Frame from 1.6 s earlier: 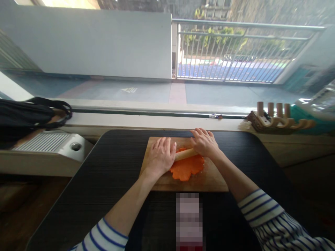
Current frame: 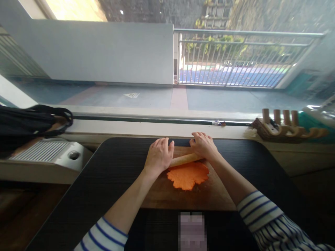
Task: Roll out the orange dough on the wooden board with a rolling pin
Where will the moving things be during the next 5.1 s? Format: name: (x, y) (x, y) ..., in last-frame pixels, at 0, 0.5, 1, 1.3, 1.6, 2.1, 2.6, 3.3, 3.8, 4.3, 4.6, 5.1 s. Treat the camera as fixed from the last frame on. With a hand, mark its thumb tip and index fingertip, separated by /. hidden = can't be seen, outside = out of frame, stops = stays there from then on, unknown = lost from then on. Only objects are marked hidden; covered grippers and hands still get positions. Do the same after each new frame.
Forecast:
wooden rolling pin: (183, 160) (183, 160) (188, 169) (190, 179) (191, 182) (188, 167) (186, 161) (189, 175) (189, 177) (188, 167) (188, 165) (187, 163)
left hand: (173, 143)/(170, 141) (175, 145)/(172, 144) (180, 163)/(175, 152) (185, 181)/(178, 163) (189, 191)/(179, 166) (184, 161)/(174, 147) (182, 150)/(173, 142) (186, 173)/(178, 157) (188, 179)/(179, 159) (186, 159)/(177, 145) (184, 153)/(177, 142) (184, 148)/(177, 139)
right hand: (192, 139)/(191, 136) (193, 142)/(192, 141) (199, 154)/(196, 148) (203, 172)/(201, 160) (206, 182)/(204, 167) (197, 154)/(196, 145) (195, 146)/(193, 140) (202, 169)/(200, 157) (202, 175)/(201, 160) (199, 156)/(197, 148) (198, 153)/(196, 145) (198, 150)/(195, 142)

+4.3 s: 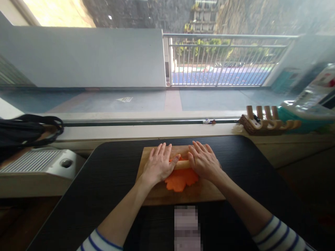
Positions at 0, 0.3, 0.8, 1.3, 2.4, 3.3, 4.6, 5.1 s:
wooden rolling pin: (181, 165) (181, 163) (180, 161) (180, 159) (181, 174) (180, 166) (179, 177) (195, 162)
left hand: (178, 157)/(170, 145) (176, 152)/(170, 142) (176, 148)/(170, 139) (175, 144)/(170, 137) (178, 173)/(171, 156) (177, 157)/(171, 147) (169, 178)/(169, 165) (168, 163)/(164, 155)
right hand: (190, 154)/(189, 147) (190, 151)/(188, 144) (189, 148)/(187, 141) (189, 146)/(188, 141) (189, 176)/(191, 160) (187, 160)/(189, 150) (199, 190)/(193, 180) (207, 177)/(204, 168)

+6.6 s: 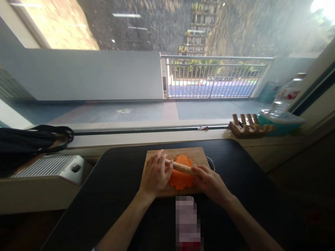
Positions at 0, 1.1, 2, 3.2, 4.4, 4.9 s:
left hand: (171, 162)/(167, 156) (180, 153)/(179, 148) (179, 155)/(177, 148) (180, 162)/(177, 152) (182, 158)/(176, 149) (183, 177)/(178, 160)
right hand: (196, 176)/(190, 170) (195, 159)/(193, 152) (193, 157)/(191, 150) (195, 160)/(193, 151) (193, 153)/(190, 145) (195, 170)/(193, 160)

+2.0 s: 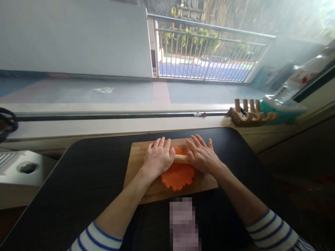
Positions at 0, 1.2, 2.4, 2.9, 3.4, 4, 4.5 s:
wooden rolling pin: (181, 159) (182, 162) (180, 158) (179, 170) (180, 159) (180, 171) (179, 167)
left hand: (172, 149)/(169, 139) (174, 157)/(169, 144) (176, 152)/(168, 140) (178, 176)/(171, 155) (177, 153)/(169, 142) (177, 176)/(171, 159) (175, 175)/(172, 169)
right hand: (189, 150)/(186, 141) (192, 154)/(189, 143) (189, 146)/(185, 135) (192, 166)/(189, 154) (189, 147)/(186, 137) (192, 169)/(189, 157) (190, 156)/(187, 156)

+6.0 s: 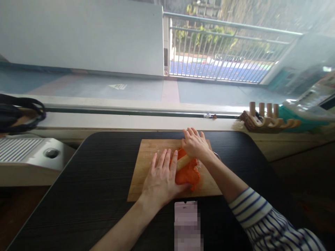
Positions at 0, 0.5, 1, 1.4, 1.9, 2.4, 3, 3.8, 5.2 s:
wooden rolling pin: (181, 164) (183, 169) (180, 160) (184, 167) (178, 158) (179, 162) (174, 155) (177, 158) (176, 161)
right hand: (184, 139)/(183, 130) (191, 148)/(192, 138) (178, 131)/(181, 124) (190, 145)/(192, 136) (173, 130)/(175, 125) (180, 134)/(182, 129) (166, 126)/(171, 125) (175, 128)/(177, 130) (192, 139)/(189, 138)

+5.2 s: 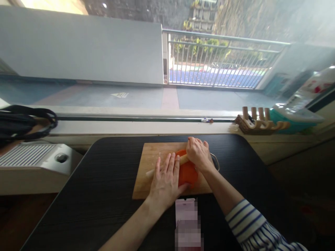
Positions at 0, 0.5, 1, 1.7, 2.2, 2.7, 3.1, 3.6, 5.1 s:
wooden rolling pin: (176, 162) (180, 169) (184, 177) (179, 179) (180, 171) (177, 161) (183, 145) (185, 148) (177, 161)
left hand: (189, 181)/(179, 157) (188, 182)/(183, 163) (174, 182)/(174, 173) (170, 185)/(169, 178) (168, 174)/(166, 166) (162, 172)/(155, 157) (171, 173)/(162, 164) (167, 163)/(165, 156) (168, 155)/(166, 145)
right hand: (190, 141)/(188, 141) (200, 159)/(198, 152) (207, 179)/(203, 167) (195, 179)/(192, 173) (192, 173)/(190, 168) (193, 167)/(192, 161) (191, 153)/(193, 157) (194, 156)/(195, 162) (183, 151)/(181, 144)

